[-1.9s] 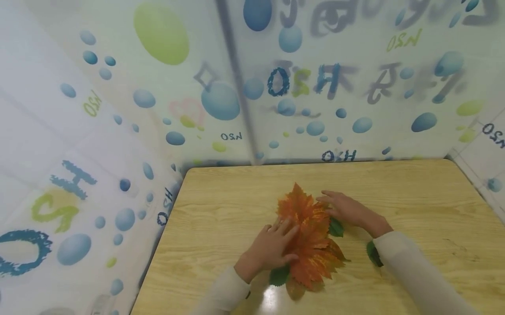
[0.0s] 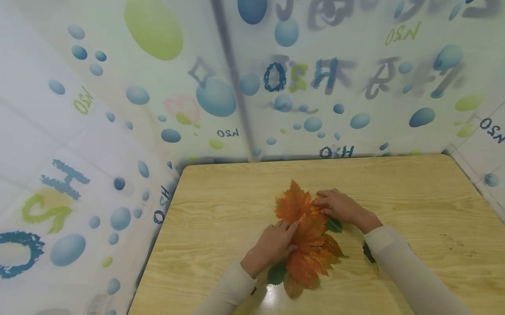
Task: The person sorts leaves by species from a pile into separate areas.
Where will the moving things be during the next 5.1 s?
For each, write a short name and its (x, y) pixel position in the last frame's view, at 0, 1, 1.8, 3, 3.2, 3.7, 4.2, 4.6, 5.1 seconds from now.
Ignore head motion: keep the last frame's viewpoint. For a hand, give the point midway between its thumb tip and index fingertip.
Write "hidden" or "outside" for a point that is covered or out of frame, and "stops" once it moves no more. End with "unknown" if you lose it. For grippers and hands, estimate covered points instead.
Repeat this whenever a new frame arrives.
orange maple leaf: (309, 247) (302, 231) (253, 209) (223, 198) (222, 198) (227, 201) (225, 200) (221, 199) (220, 198)
left hand: (294, 234) (284, 232) (239, 209) (207, 196) (205, 194) (206, 197) (212, 205) stops

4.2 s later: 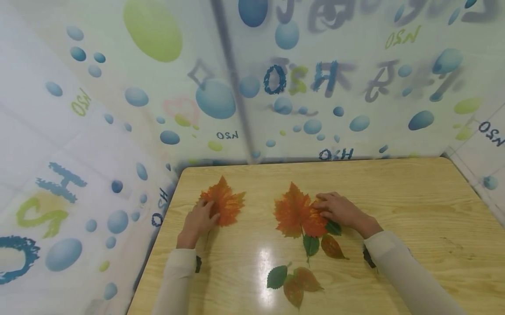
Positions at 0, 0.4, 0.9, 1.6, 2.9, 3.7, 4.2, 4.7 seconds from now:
orange maple leaf: (297, 212) (297, 212) (297, 212) (297, 209) (292, 203) (270, 193) (265, 196) (265, 196)
right hand: (313, 211) (313, 211) (312, 210) (299, 242) (296, 236) (268, 224) (262, 225) (263, 225)

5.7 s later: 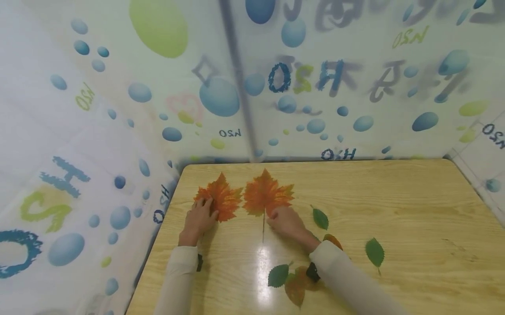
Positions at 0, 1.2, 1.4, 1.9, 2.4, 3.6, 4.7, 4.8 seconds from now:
left hand: (211, 204) (211, 204) (211, 204) (211, 204) (211, 204) (211, 204) (304, 203) (310, 206)
right hand: (267, 224) (348, 223) (361, 229) (372, 251) (372, 252) (375, 250) stops

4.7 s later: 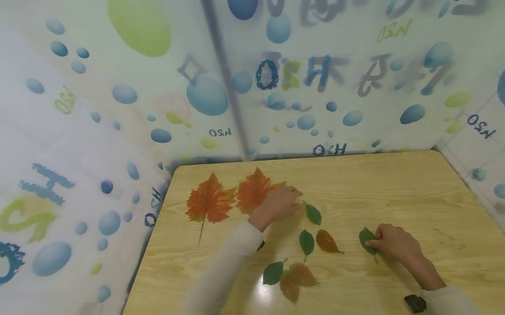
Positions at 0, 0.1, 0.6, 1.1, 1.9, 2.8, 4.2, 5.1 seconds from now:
small green leaf: (313, 214) (313, 214) (315, 216) (318, 213) (309, 197) stops
small green leaf: (368, 241) (368, 241) (368, 241) (368, 241) (368, 240) (368, 240) (327, 198) (335, 189)
left hand: (297, 200) (303, 203) (311, 213) (307, 210) (299, 200) stops
right hand: (367, 242) (368, 242) (368, 242) (368, 241) (367, 241) (371, 240) (329, 195) (339, 189)

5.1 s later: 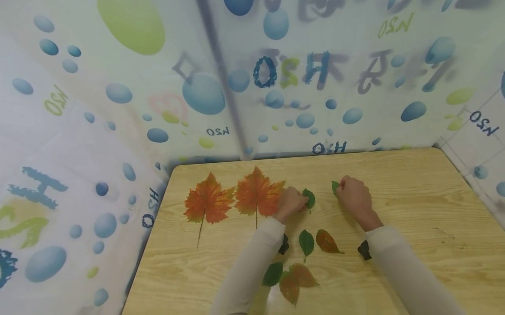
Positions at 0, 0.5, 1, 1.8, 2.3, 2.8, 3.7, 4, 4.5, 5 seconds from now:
small green leaf: (335, 188) (332, 193) (328, 197) stops
small green leaf: (307, 242) (307, 242) (307, 242) (307, 242) (307, 242) (307, 241) (304, 240) (302, 240) (309, 237) (334, 203)
right hand: (339, 189) (328, 192) (330, 191) (324, 196) (327, 194) (307, 241) (304, 242) (302, 244) (312, 239) (335, 205)

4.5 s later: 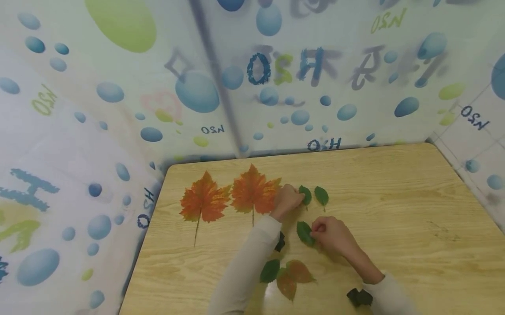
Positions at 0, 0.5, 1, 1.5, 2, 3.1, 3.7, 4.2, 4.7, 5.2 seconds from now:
small green leaf: (305, 234) (329, 199) (332, 194) stops
small green leaf: (270, 271) (270, 271) (270, 271) (270, 271) (270, 271) (270, 271) (270, 269) (277, 255) (277, 255) (284, 258)
right hand: (308, 236) (331, 202) (334, 196) (335, 197) (337, 198) (290, 256) (281, 263) (288, 267) (288, 263) (302, 259)

